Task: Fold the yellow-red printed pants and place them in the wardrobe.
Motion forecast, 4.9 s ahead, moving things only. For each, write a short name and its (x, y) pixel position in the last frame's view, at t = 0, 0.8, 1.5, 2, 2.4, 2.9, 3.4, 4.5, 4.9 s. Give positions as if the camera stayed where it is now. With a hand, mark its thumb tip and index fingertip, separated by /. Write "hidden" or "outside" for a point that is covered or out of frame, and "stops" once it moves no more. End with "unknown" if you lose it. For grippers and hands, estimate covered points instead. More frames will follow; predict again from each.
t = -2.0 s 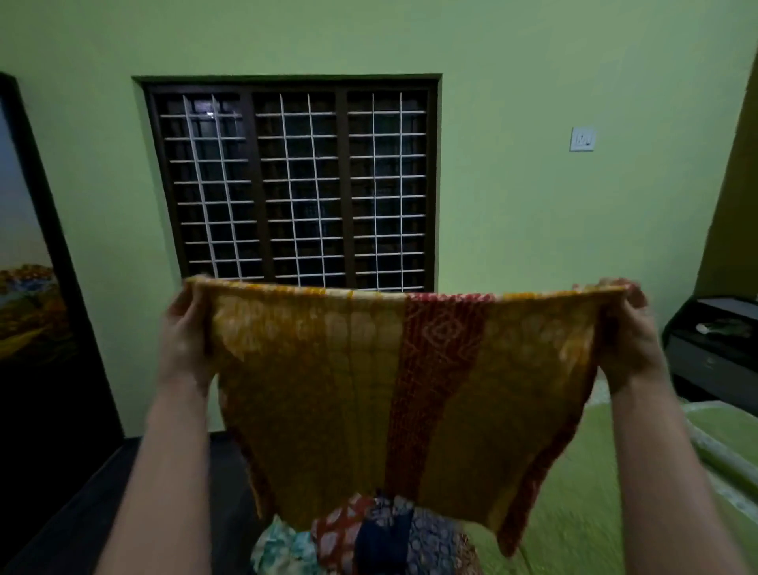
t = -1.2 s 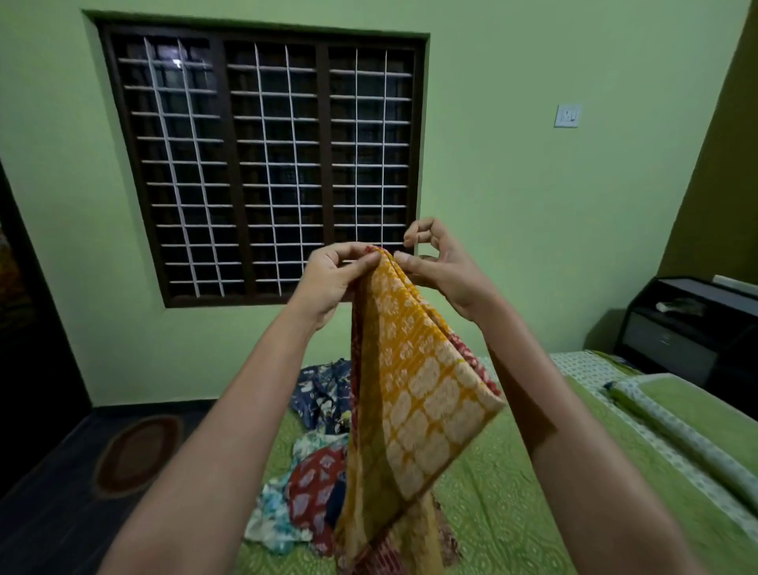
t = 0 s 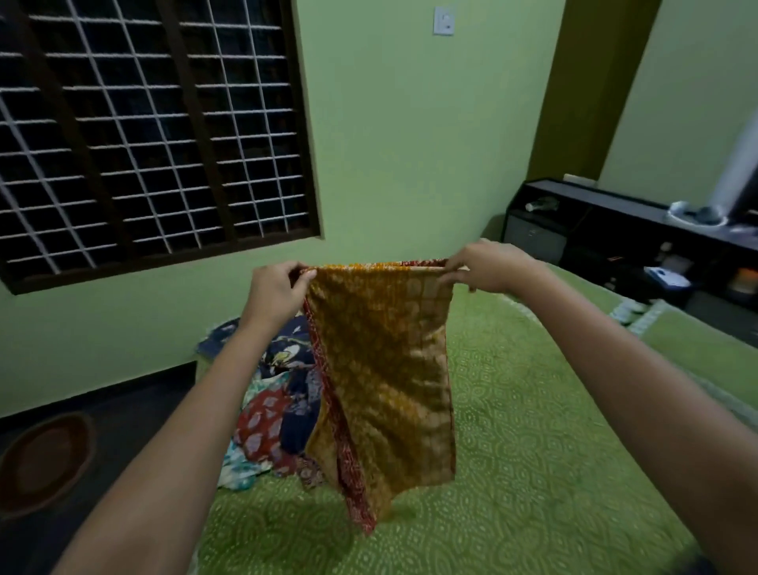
yellow-red printed pants: (385, 379) (626, 378) (513, 264) (484, 369) (478, 378) (502, 417) (516, 449) (505, 439) (508, 427)
left hand: (315, 268)/(310, 273) (538, 274)/(535, 275) (482, 244)/(480, 247) (482, 426)/(481, 424) (477, 426)/(474, 439) (514, 476)/(506, 482) (498, 441)/(493, 441) (475, 382)/(467, 393) (470, 381)/(462, 379)
right hand: (438, 268)/(443, 268) (656, 267)/(662, 262) (550, 235)/(546, 235) (543, 414)/(539, 414) (527, 421)/(534, 428) (563, 466)/(565, 475) (542, 426)/(547, 432) (501, 375)/(501, 369) (502, 389)/(497, 381)

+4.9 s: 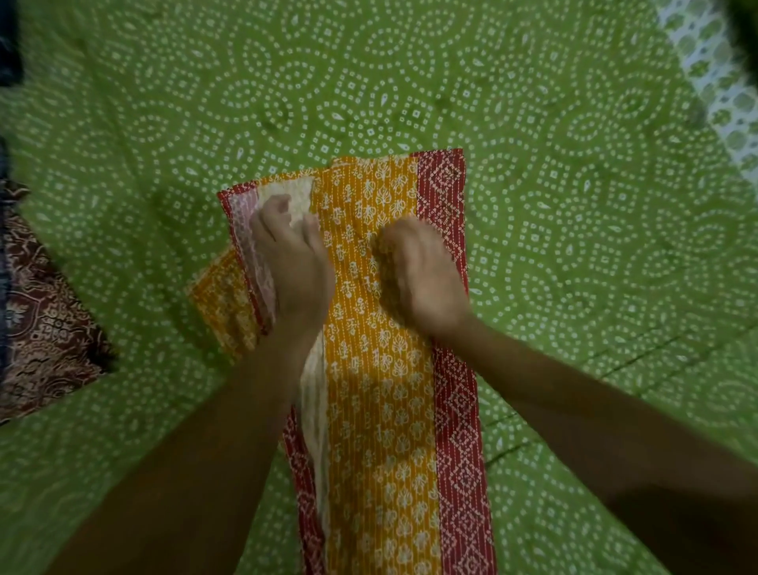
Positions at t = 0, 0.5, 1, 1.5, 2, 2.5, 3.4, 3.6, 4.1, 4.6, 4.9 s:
yellow-red printed pants: (379, 368) (384, 383) (376, 384) (375, 389) (345, 441) (313, 456) (370, 399) (373, 393) (365, 421) (353, 427) (317, 452)
left hand: (311, 215)/(292, 202) (357, 252)/(326, 214) (348, 516)/(324, 468) (226, 319)/(237, 323) (49, 466)/(60, 464) (31, 495)/(52, 460) (272, 340)/(273, 337) (275, 355)/(275, 348) (275, 386)/(282, 364) (151, 439)/(145, 396) (117, 420)/(59, 442)
right hand: (409, 240)/(402, 216) (430, 194)/(463, 158) (436, 470)/(444, 428) (419, 415)/(434, 399) (259, 507)/(286, 453) (220, 489)/(205, 454) (305, 314)/(312, 318) (302, 316)/(307, 322) (303, 335)/(314, 328) (260, 404)/(281, 387) (219, 448)/(243, 417)

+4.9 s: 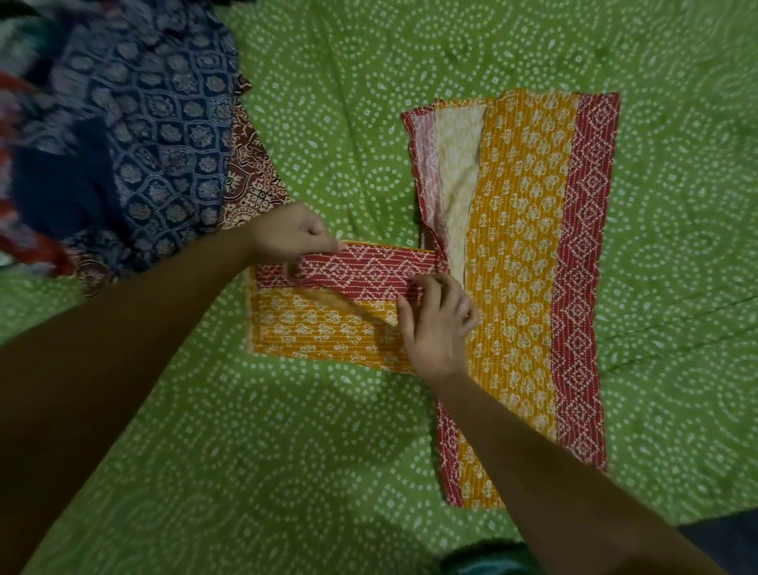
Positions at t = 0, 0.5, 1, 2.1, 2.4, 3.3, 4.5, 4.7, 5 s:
yellow-red printed pants: (503, 299) (495, 300) (492, 296) (506, 299) (514, 296) (521, 280) (515, 292) (512, 292) (525, 304)
left hand: (347, 252)/(310, 256) (259, 280)/(244, 287) (274, 283)/(282, 273) (281, 298)/(237, 285) (442, 205)/(434, 226) (496, 117)/(476, 109) (317, 352)/(333, 360) (336, 323)/(318, 341) (440, 318)/(416, 290)
right hand: (406, 297)/(419, 282) (385, 324)/(404, 297) (362, 336)/(346, 293) (422, 278)/(455, 262) (427, 286)/(444, 264) (469, 303)/(471, 311) (489, 343)/(500, 321) (463, 342)/(465, 310) (565, 303)/(526, 304)

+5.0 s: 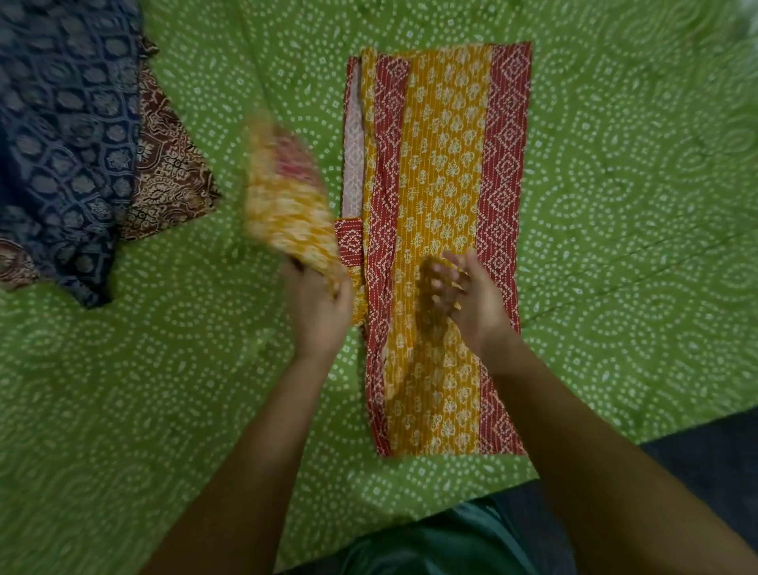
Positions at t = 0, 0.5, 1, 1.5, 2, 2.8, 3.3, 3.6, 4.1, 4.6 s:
yellow-red printed pants: (429, 251) (438, 251) (440, 247) (441, 245) (441, 244) (442, 191) (432, 238) (436, 228) (435, 228) (440, 190)
left hand: (347, 270)/(322, 243) (419, 353)/(426, 305) (412, 294)/(387, 247) (384, 334)/(388, 297) (360, 378)/(394, 323) (387, 238)/(376, 272) (382, 311)/(366, 337) (387, 238)/(385, 242) (341, 301)/(383, 294) (391, 205)/(380, 210)
right hand: (471, 249)/(441, 256) (488, 292)/(486, 297) (490, 314)/(542, 287) (494, 281)/(494, 282) (506, 289)/(505, 259) (490, 244)/(490, 274) (490, 328)/(493, 346) (502, 284)/(517, 296) (527, 326)/(507, 285) (495, 230)/(484, 231)

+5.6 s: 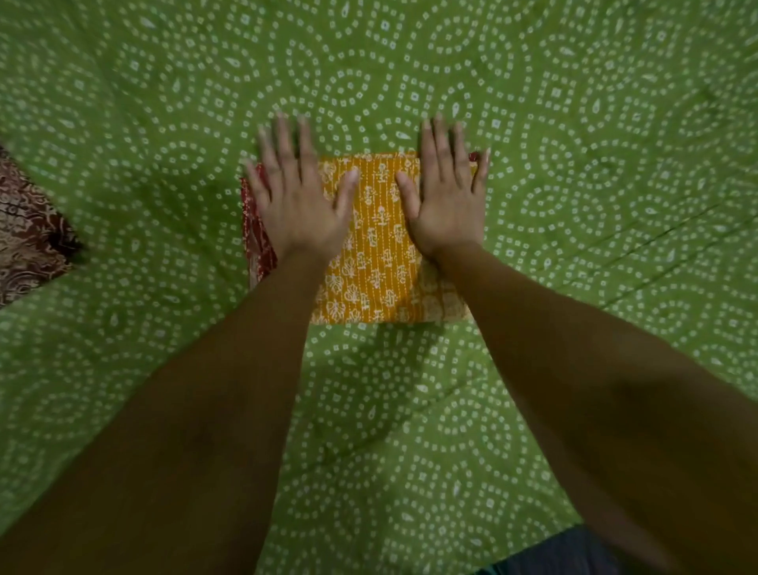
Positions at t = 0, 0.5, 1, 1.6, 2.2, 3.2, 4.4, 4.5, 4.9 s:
yellow-red printed pants: (370, 237) (366, 244) (423, 313) hidden hidden hidden hidden hidden hidden
left hand: (346, 167)/(288, 127) (288, 210)/(240, 220) (260, 193)/(258, 240) unknown
right hand: (412, 170)/(441, 127) (455, 234)/(471, 236) (620, 269)/(580, 257) unknown

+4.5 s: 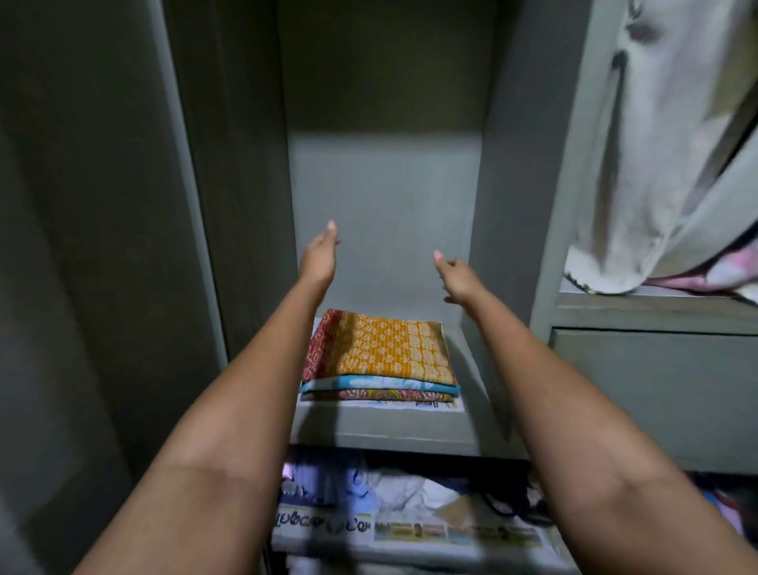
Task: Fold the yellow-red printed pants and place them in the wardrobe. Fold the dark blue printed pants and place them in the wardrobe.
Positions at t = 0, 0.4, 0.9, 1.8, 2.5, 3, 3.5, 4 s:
left hand: (331, 225)/(339, 239) (366, 356)/(365, 362) (580, 417)/(546, 404) unknown
right hand: (433, 251)/(440, 267) (521, 379)/(517, 383) outside unknown

